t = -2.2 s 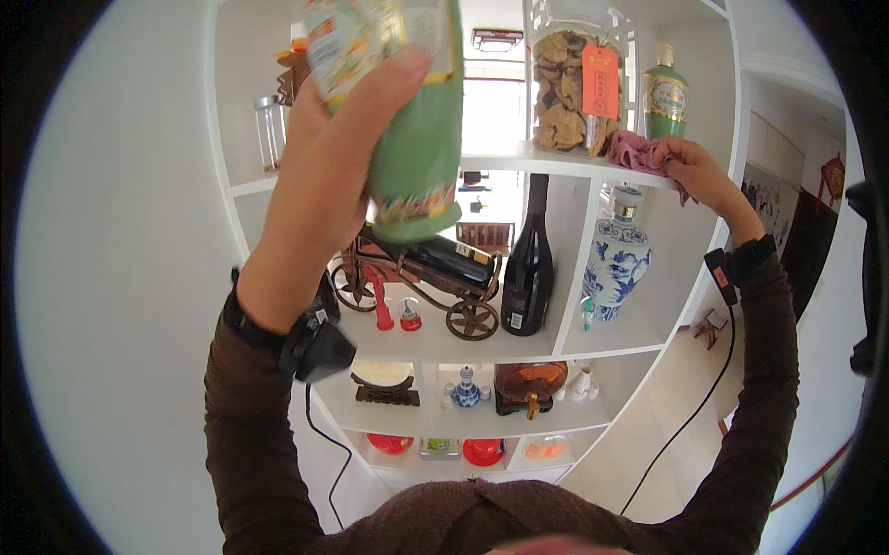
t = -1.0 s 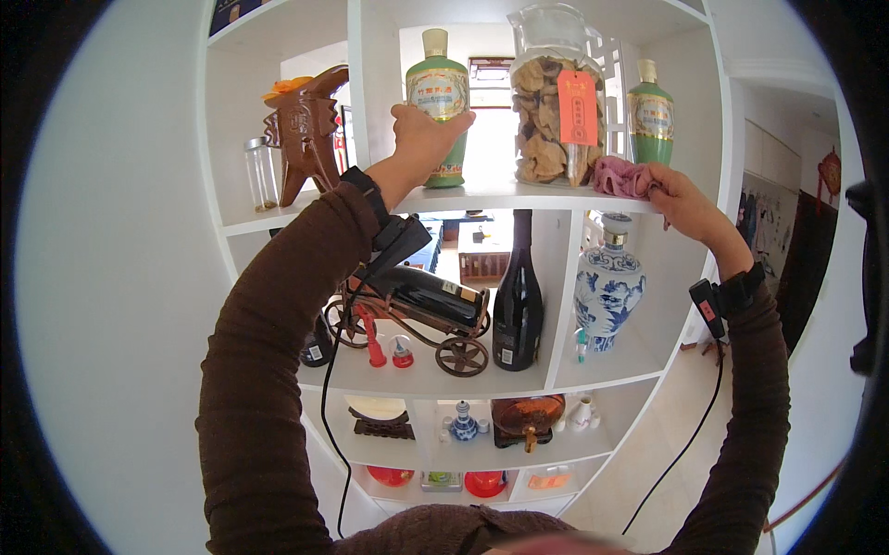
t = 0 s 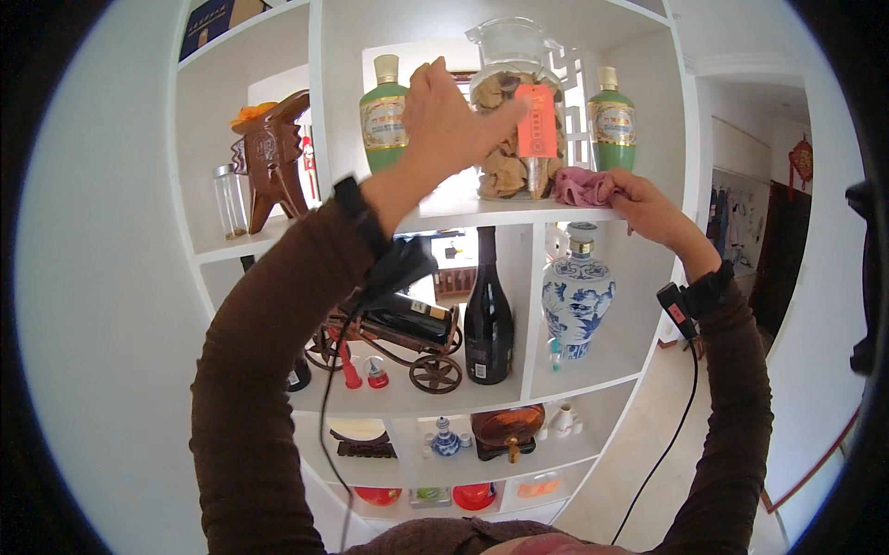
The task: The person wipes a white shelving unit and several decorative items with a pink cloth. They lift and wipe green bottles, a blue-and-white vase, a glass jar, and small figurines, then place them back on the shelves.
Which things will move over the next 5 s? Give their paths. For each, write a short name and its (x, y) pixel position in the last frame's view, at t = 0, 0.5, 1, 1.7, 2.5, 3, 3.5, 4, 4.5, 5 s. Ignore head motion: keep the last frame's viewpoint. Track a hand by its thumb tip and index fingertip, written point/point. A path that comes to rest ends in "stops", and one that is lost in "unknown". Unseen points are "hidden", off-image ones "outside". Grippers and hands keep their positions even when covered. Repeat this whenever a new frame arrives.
glass jar of dried peel with red tag: (517, 115) (516, 119) (516, 115) (526, 102) (523, 107) (496, 101) (449, 115) (429, 150) (454, 149) (506, 126)
pink cloth: (582, 187) (581, 187) (588, 186) outside outside (593, 195) (570, 185) (534, 186) (556, 189) (552, 211)
left hand: (519, 111)/(438, 70) (542, 58)/(530, 61) (538, 55)/(522, 61) (560, 47)/(477, 25) (555, 50)/(481, 34) (461, 3)/(455, 3) outside outside/(411, 3) outside/(426, 12) outside
right hand: (611, 198)/(605, 202) (608, 196)/(600, 196) (603, 196)/(601, 179) outside outside (587, 164)/(591, 167) (547, 178)/(555, 189) (510, 183)/(501, 182) (529, 183)/(534, 191) (588, 217)/(578, 208)

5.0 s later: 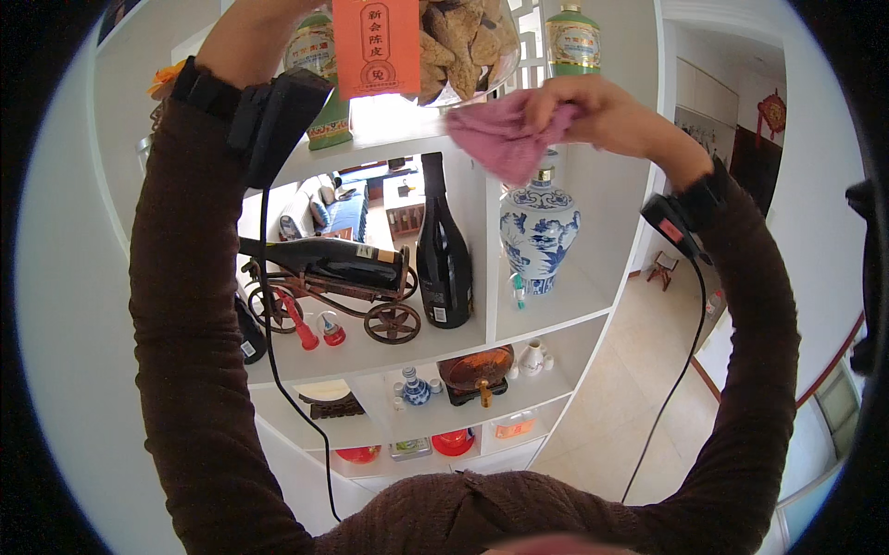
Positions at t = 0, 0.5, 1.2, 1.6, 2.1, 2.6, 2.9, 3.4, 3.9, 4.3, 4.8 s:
glass jar of dried peel with red tag: (447, 35) (482, 40) (469, 35) (472, 36) (469, 41) (457, 27) (457, 27) (457, 27) (444, 32) stops
pink cloth: (507, 133) (701, 310) (689, 394) (677, 399) (660, 392) (628, 294) (600, 178) (568, 65) outside outside outside
left hand: outside outside outside outside outside (552, 45)/(517, 6) (600, 210)/(568, 171) (530, 108)/(489, 49) (511, 139)/(484, 65) (516, 152)/(484, 73) (517, 161)/(486, 68)
right hand: (550, 139)/(538, 129) (727, 316)/(735, 302) (706, 400)/(717, 390) (690, 408)/(701, 397) (679, 394)/(685, 380) (660, 271)/(656, 256) (643, 130)/(614, 125) (570, 47)/(579, 30) outside outside outside

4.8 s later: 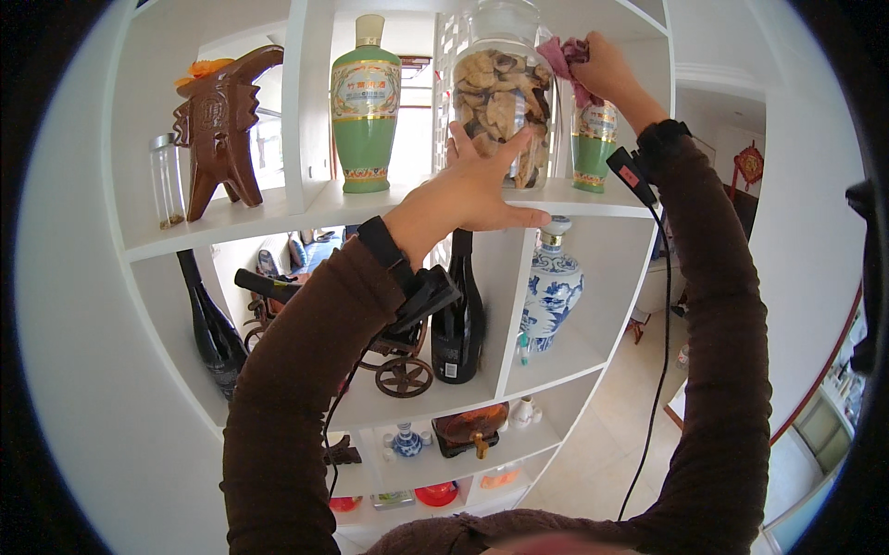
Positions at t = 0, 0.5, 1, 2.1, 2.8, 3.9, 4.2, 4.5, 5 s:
glass jar of dried peel with red tag: (503, 97) (501, 100) (490, 100) (485, 103) (487, 102) (497, 99) (497, 96) (497, 97) (495, 176)
pink cloth: (565, 60) (551, 52) (538, 1) (518, 25) hidden (550, 51) (566, 64) (585, 76) (533, 163)
left hand: (546, 228)/(520, 134) (542, 231)/(516, 133) (545, 234)/(520, 136) (550, 240)/(523, 134) (550, 242)/(518, 135) (550, 229)/(528, 148) (550, 228)/(527, 147) (545, 220)/(522, 145) (472, 131)/(460, 101)
right hand: (564, 58)/(580, 45) (533, 58)/(526, 51) outside (538, 20)/(519, 24) (526, 56)/(523, 55) (540, 55)/(528, 47) (565, 58)/(553, 49) (601, 69)/(589, 51) (565, 149)/(535, 132)

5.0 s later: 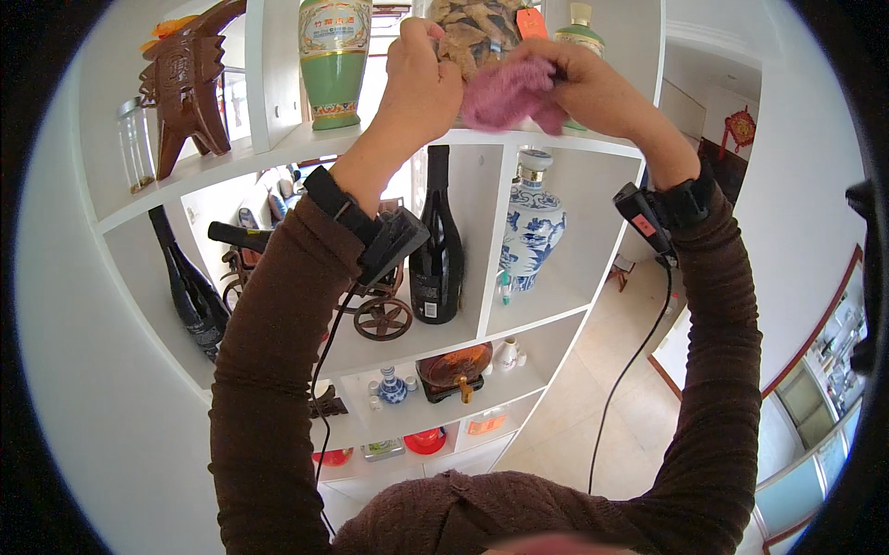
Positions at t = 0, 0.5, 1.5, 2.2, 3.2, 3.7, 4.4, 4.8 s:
pink cloth: (511, 94) (564, 160) (553, 382) (513, 391) (546, 362) (576, 185) (539, 147) (540, 152)
left hand: (447, 62)/(434, 33) (362, 204)/(361, 155) (366, 388)/(325, 348) (502, 397)/(497, 374) (519, 389)/(517, 355) (566, 237)/(522, 186) (553, 238)/(519, 190) (554, 238)/(519, 191)
right hand: (546, 81)/(514, 63) (597, 147)/(582, 120) (565, 389)/(558, 361) (541, 382)/(521, 370) (549, 363)/(553, 335) (572, 198)/(576, 174) (547, 156)/(536, 135) (547, 160)/(539, 140)

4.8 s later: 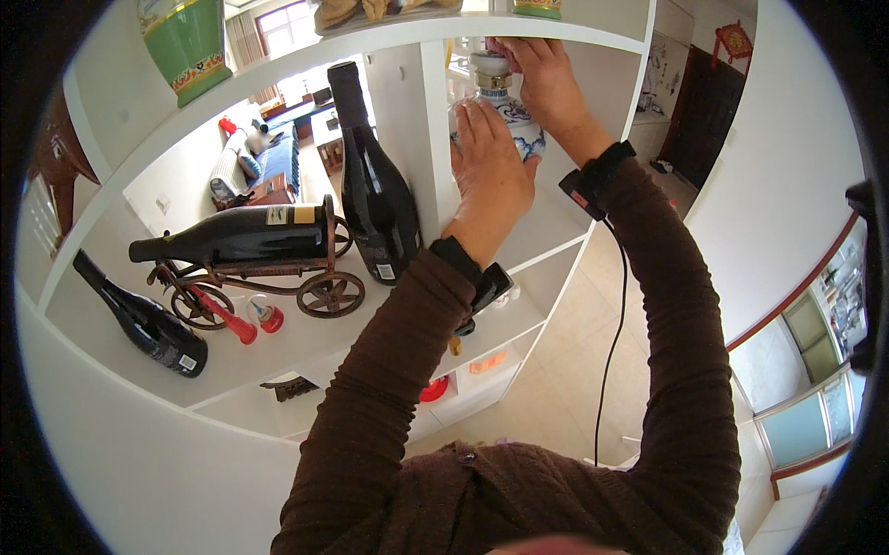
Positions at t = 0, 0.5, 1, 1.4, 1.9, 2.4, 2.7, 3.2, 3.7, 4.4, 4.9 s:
pink cloth: (503, 53) (506, 69) (533, 108) (557, 134) (575, 253) (554, 267) (539, 293) (541, 294) (558, 270) (461, 107) (527, 115)
clear wine pourer with teal tip: (476, 221) (476, 221) (476, 221) (476, 221) (476, 221) (523, 253) (374, 344) (252, 348) (248, 340) stops
right hand: (514, 61)/(498, 39) (524, 75)/(496, 57) (558, 123)/(536, 106) (561, 142)/(554, 123) (583, 274)/(580, 243) (554, 281)/(551, 251) (554, 300)/(546, 271) (554, 297)/(547, 273) (570, 276)/(563, 244) (476, 110)/(447, 96) (543, 122)/(526, 110)

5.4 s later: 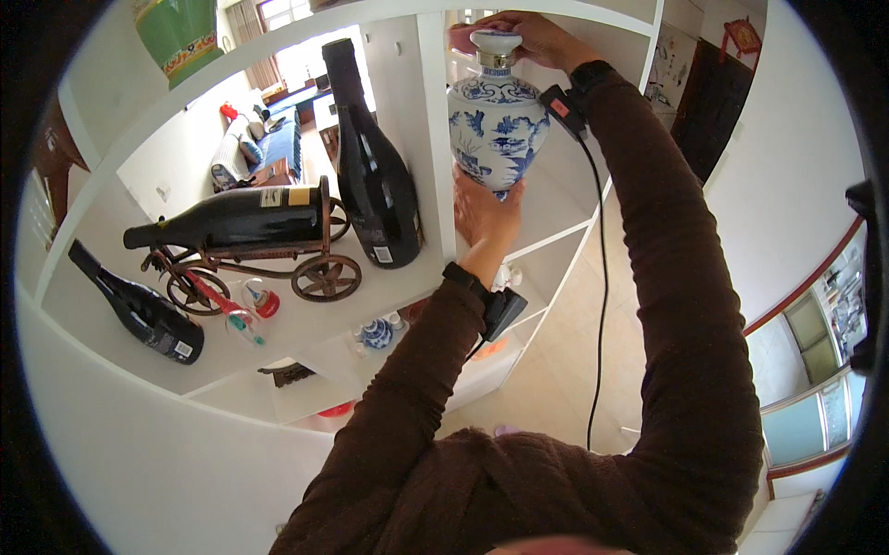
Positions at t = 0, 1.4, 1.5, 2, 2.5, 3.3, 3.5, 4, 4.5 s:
pink cloth: (468, 35) (529, 168) (530, 173) (539, 202) (530, 220) (473, 224) (459, 226) (472, 250) hidden
left hand: (520, 186)/(451, 166) (517, 187)/(447, 166) (518, 186)/(447, 166) (518, 184)/(446, 166) (542, 212)/(479, 176) (430, 301)/(415, 277) (435, 302)/(415, 277) (435, 301)/(408, 278) (429, 301)/(404, 280)
right hand: (494, 33)/(475, 27) (523, 172)/(527, 156) (516, 161)/(518, 148) (539, 205)/(532, 187) (525, 235)/(514, 214) (427, 203)/(422, 200) (451, 228)/(435, 219) (472, 250)/(461, 237) (431, 211)/(432, 199)

